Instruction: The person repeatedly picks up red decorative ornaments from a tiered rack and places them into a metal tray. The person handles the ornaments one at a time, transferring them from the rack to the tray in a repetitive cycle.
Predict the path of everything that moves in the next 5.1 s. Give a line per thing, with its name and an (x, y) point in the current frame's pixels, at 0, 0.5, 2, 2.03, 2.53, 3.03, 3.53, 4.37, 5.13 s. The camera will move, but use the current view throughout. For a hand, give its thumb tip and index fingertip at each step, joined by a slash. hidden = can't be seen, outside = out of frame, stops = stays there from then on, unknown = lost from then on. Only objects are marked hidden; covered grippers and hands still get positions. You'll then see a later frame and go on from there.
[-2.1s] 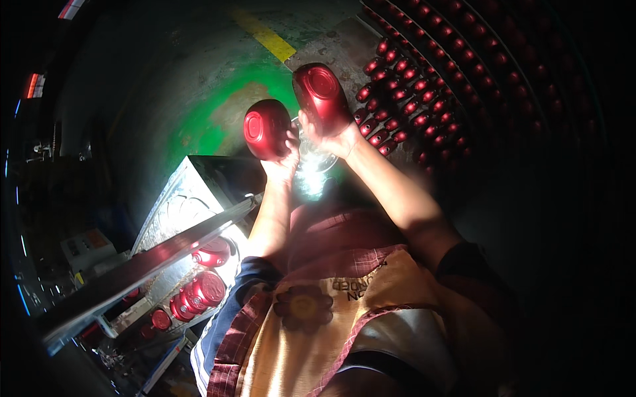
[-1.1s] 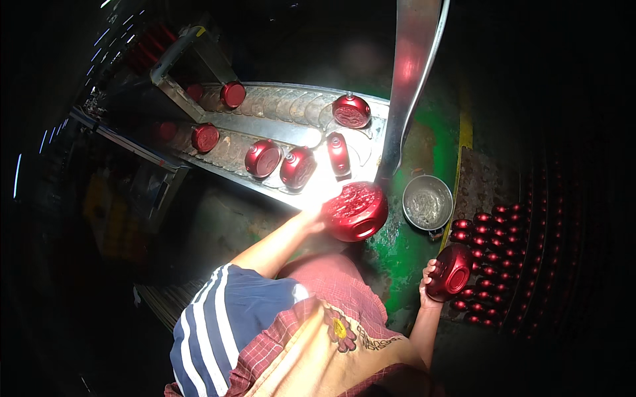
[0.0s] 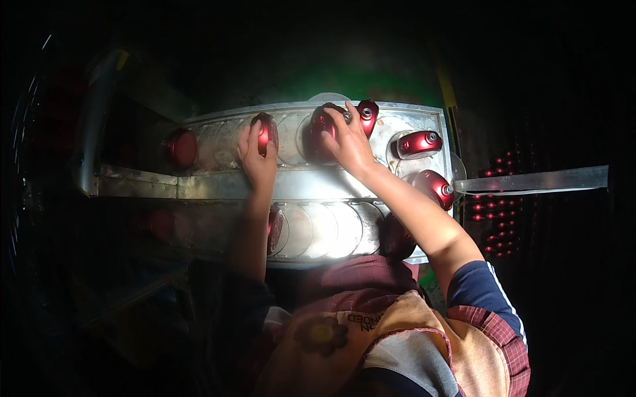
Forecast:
red round flask ornament: (263, 134) (244, 139) hidden hidden hidden hidden hidden hidden hidden
red round flask ornament: (328, 132) (293, 126) hidden hidden hidden hidden hidden hidden hidden
red round flask ornament: hidden hidden (477, 216) (477, 216) (477, 216) (475, 215) (484, 225) (517, 169) (514, 159)
red round flask ornament: hidden hidden (493, 248) (493, 248) (493, 248) (490, 248) (492, 259) (548, 182) (540, 181)
left hand: (275, 145)/(263, 124) (299, 141)/(284, 117) (483, 220)/(483, 219) (481, 220)/(481, 219) (473, 221)/(479, 216) (471, 220)/(476, 220) (480, 225)/(483, 219) (505, 163)/(511, 163) (498, 155)/(508, 158)
right hand: (328, 136)/(332, 111) (313, 158)/(302, 138) (495, 285)/(495, 282) (493, 288)/(492, 285) (483, 249)/(489, 246) (481, 247)/(489, 246) (489, 266)/(491, 265) (543, 178)/(542, 173) (535, 180)/(532, 170)

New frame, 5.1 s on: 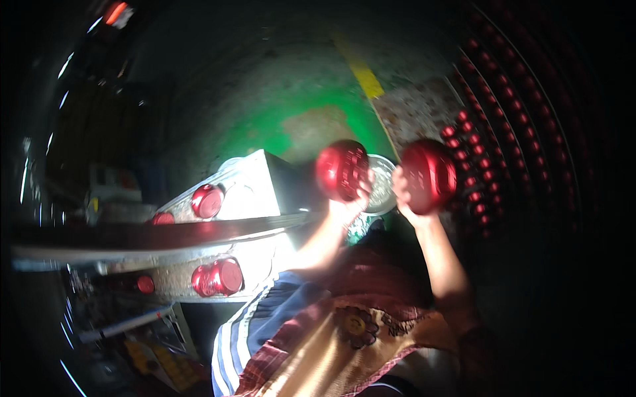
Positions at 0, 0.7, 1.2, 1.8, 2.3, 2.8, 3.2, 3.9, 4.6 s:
red round flask ornament: (342, 171) (256, 334) (143, 266) (141, 232) (131, 246) (131, 246) (131, 246) hidden hidden
red round flask ornament: (427, 176) (374, 307) (263, 308) (170, 219) (170, 214) (155, 233) (155, 233) (155, 233) hidden
left hand: (334, 169)/(359, 161) (241, 313)/(259, 299) (146, 260)/(136, 251) (158, 223)/(148, 217) (166, 222)/(153, 215) (156, 239)/(147, 233) (253, 296)/(255, 288) (359, 259)/(364, 256) (416, 220)/(426, 209)
right hand: (434, 169)/(407, 162) (390, 292)/(360, 285) (282, 297)/(268, 280) (180, 216)/(173, 199) (176, 224)/(166, 205) (208, 271)/(208, 254) (288, 311)/(292, 295) (447, 298)/(455, 285) (449, 247)/(461, 241)

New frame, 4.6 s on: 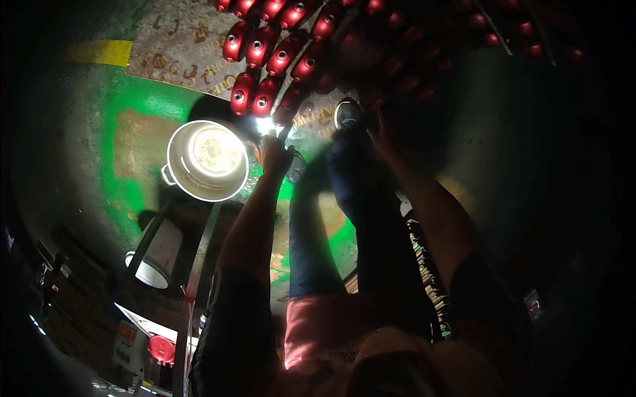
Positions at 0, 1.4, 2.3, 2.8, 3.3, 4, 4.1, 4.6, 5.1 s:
red round flask ornament: (289, 104) (193, 275) (114, 318) (163, 365) (245, 396) (169, 354) (168, 353) (177, 368) (177, 368)
red round flask ornament: (372, 97) (340, 322) outside outside (326, 390) outside outside (172, 374) (171, 364)
left hand: (289, 149)/(289, 125) (191, 300)/(158, 271) (121, 320)/(111, 306) (159, 361)/(157, 361) outside/(222, 392) (169, 348)/(160, 351) (170, 347)/(162, 351) (181, 349)/(167, 347) (172, 338)/(167, 342)
right hand: (365, 130)/(378, 108) (410, 277)/(420, 206) (107, 348)/(96, 352) outside (342, 356)/(311, 357) outside/(194, 393) (196, 396)/(182, 390) (175, 350)/(165, 349) (206, 379)/(196, 374)

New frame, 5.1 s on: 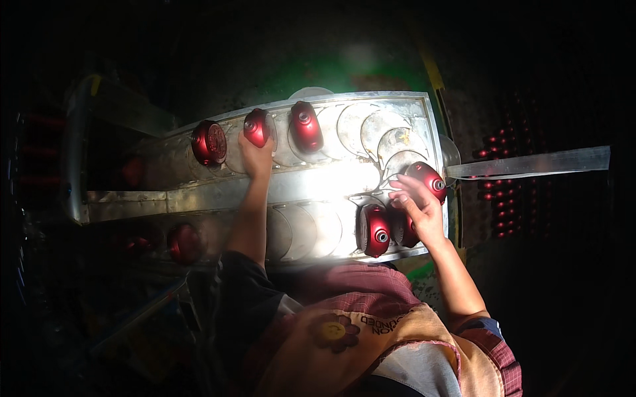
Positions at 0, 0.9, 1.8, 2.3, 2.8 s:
red round flask ornament: (258, 129) (442, 226) hidden hidden hidden
red round flask ornament: (470, 174) (470, 174) (470, 174) (471, 177) (461, 187)
left hand: (271, 139)/(245, 130) (473, 230)/(474, 221) (470, 184)/(475, 177) (471, 185)/(476, 182) (463, 175)/(458, 172)
right hand: (400, 197)/(397, 177) (502, 261)/(504, 250) (482, 207)/(488, 204) (486, 201)/(493, 201) (499, 212)/(495, 208)

